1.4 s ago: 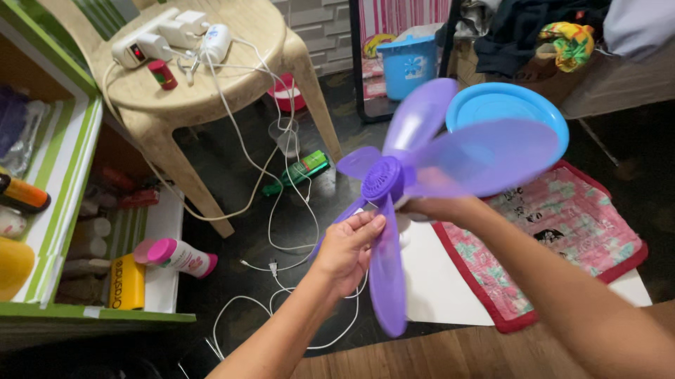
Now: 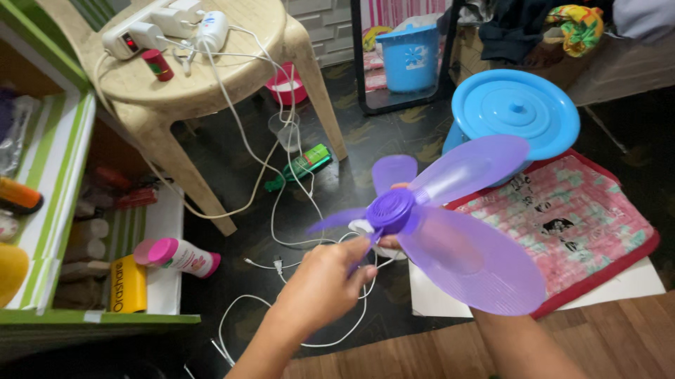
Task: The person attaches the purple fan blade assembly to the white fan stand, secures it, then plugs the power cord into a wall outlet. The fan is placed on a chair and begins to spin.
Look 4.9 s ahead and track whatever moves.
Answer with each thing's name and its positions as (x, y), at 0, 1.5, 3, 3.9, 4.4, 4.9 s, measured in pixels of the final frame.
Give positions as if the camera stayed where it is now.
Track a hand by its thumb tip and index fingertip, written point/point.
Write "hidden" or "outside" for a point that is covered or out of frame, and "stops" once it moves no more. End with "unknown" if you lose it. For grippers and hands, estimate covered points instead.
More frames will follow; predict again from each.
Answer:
purple five-blade fan with white stand: (391, 210) (389, 221) (401, 220) (403, 216) (413, 217) (404, 228)
left hand: (377, 274)/(370, 246) (356, 239)/(358, 232) (399, 256)/(400, 239) (406, 259)/(407, 241) (412, 262)/(419, 257) (408, 268)/(413, 276)
right hand: (414, 221)/(405, 184) (417, 197)/(393, 195) (422, 187)/(399, 195) (424, 185)/(402, 191) (432, 188)/(399, 193) (419, 198)/(392, 205)

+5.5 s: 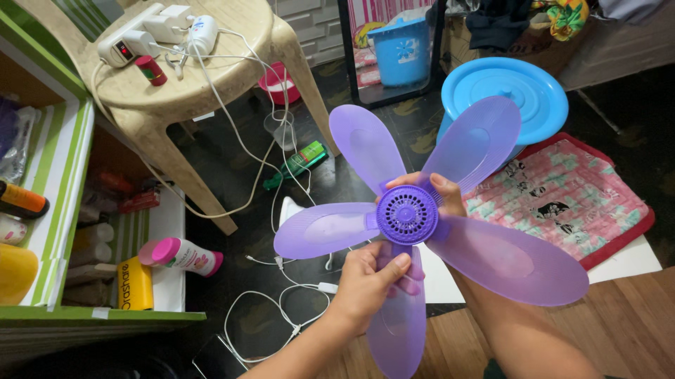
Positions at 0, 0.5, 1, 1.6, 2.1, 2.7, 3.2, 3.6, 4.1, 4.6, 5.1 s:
purple five-blade fan with white stand: (407, 215) (408, 209) (382, 197) (357, 185) (369, 197) (384, 197) (406, 210) (403, 211) (402, 210) (398, 219) (393, 219)
left hand: (407, 256)/(412, 256) (398, 243)/(412, 252) (389, 234)/(391, 242) (366, 215)/(375, 226) (375, 223)/(384, 234) (380, 229)/(384, 247) (398, 245)/(401, 260) (392, 243)/(397, 263) (390, 243)/(393, 262) (392, 248)/(398, 263) (387, 245)/(389, 262)
right hand: (436, 174)/(390, 185) (483, 170)/(395, 182) (457, 151)/(442, 148) (402, 214)/(407, 170) (408, 197)/(389, 180) (422, 200)/(403, 176) (415, 190)/(389, 185) (417, 185)/(388, 187) (420, 185)/(390, 185) (404, 201)/(376, 196) (404, 198)/(380, 199)

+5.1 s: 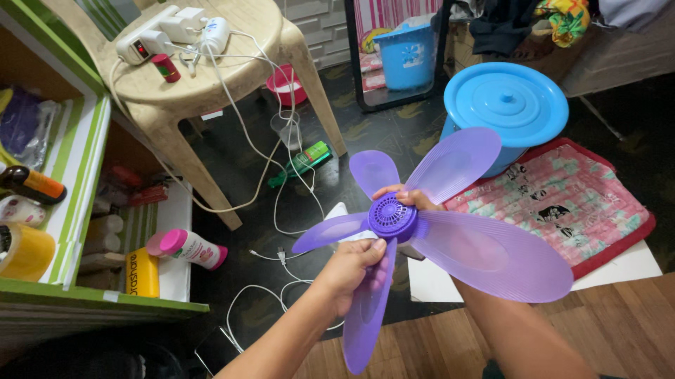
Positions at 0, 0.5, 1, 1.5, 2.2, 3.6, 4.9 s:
purple five-blade fan with white stand: (391, 216) (403, 212) (417, 205) (408, 204) (408, 208) (405, 224) (383, 200)
left hand: (385, 241)/(387, 258) (393, 240)/(402, 255) (403, 252)/(416, 255) (395, 246)/(407, 255) (395, 250)/(416, 260) (378, 244)/(379, 246) (378, 239)/(388, 252)
right hand: (402, 195)/(378, 197) (413, 192)/(384, 191) (434, 188)/(398, 177) (425, 183)/(390, 177) (422, 184)/(386, 182) (414, 185)/(376, 184) (400, 199)/(378, 171)

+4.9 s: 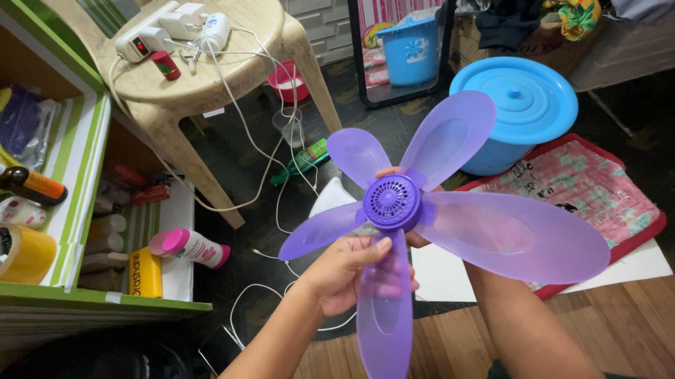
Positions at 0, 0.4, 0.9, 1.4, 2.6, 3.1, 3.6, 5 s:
purple five-blade fan with white stand: (391, 202) (398, 194) (403, 201) (412, 208) (393, 202) (393, 208) (391, 199) (414, 204)
left hand: (386, 242)/(395, 255) (389, 233)/(393, 245) (389, 242)/(390, 256) (402, 253)/(403, 264) (352, 240)/(348, 239) (357, 253)/(359, 247) (361, 234)/(356, 227) (390, 236)/(399, 255)
right hand: (409, 202)/(386, 171) (419, 203)/(390, 172) (387, 175)/(375, 198) (417, 223)/(393, 179) (397, 222)/(387, 173) (406, 196)/(394, 191) (404, 186)/(393, 174) (433, 182)/(398, 179)

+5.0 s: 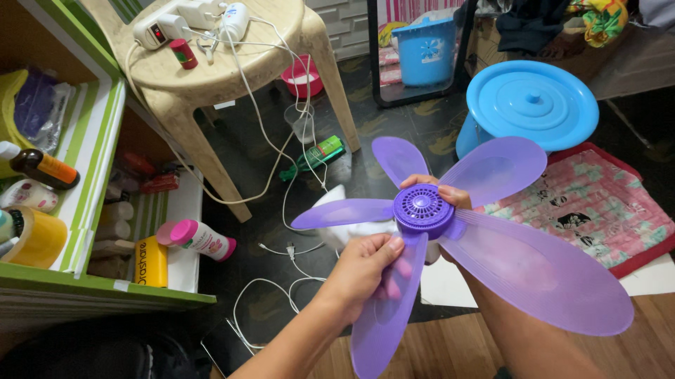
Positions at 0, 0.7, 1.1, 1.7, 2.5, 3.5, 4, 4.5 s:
purple five-blade fan with white stand: (424, 208) (416, 220) (415, 216) (413, 225) (429, 241) (394, 193) (415, 201) (411, 210)
left hand: (399, 239)/(406, 259) (395, 252)/(397, 269) (398, 243)/(409, 258) (406, 255)/(408, 271) (397, 266)/(397, 266) (387, 235)/(397, 232) (386, 246)/(399, 247) (377, 244)/(384, 253)
right hand: (444, 187)/(408, 183) (429, 209)/(399, 200) (432, 201)/(397, 192) (422, 208)/(392, 207) (435, 214)/(402, 216) (404, 216)/(392, 197) (422, 213)/(406, 191) (408, 217)/(390, 196)

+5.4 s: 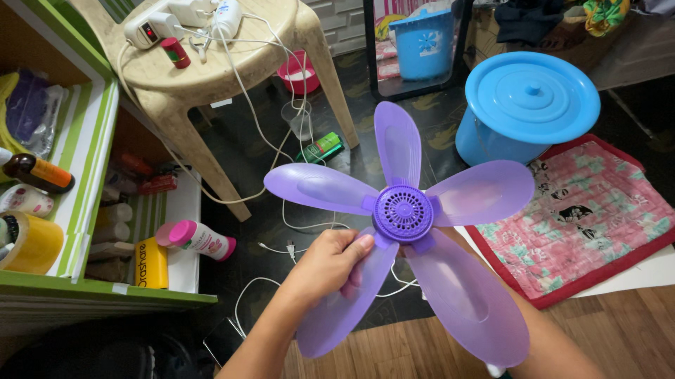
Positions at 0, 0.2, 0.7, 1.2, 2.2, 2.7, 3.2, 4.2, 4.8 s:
purple five-blade fan with white stand: (403, 213) (404, 214) (404, 212) (411, 190) (406, 199) (401, 199) (401, 201) (396, 226) (398, 231)
left hand: (371, 238)/(366, 263) (374, 238)/(370, 262) (375, 232)/(369, 260) (377, 230)/(355, 216) (367, 232)/(366, 252) (366, 231)/(365, 252) (366, 231)/(365, 254) (313, 214)/(334, 180) (354, 237)/(357, 230)
right hand: (411, 225)/(393, 206) (411, 222)/(394, 203) (412, 217)/(396, 198) (413, 191)/(395, 169) (416, 232)/(392, 206) (417, 237)/(390, 210) (416, 240)/(389, 209) (409, 236)/(380, 191) (409, 253)/(383, 201)

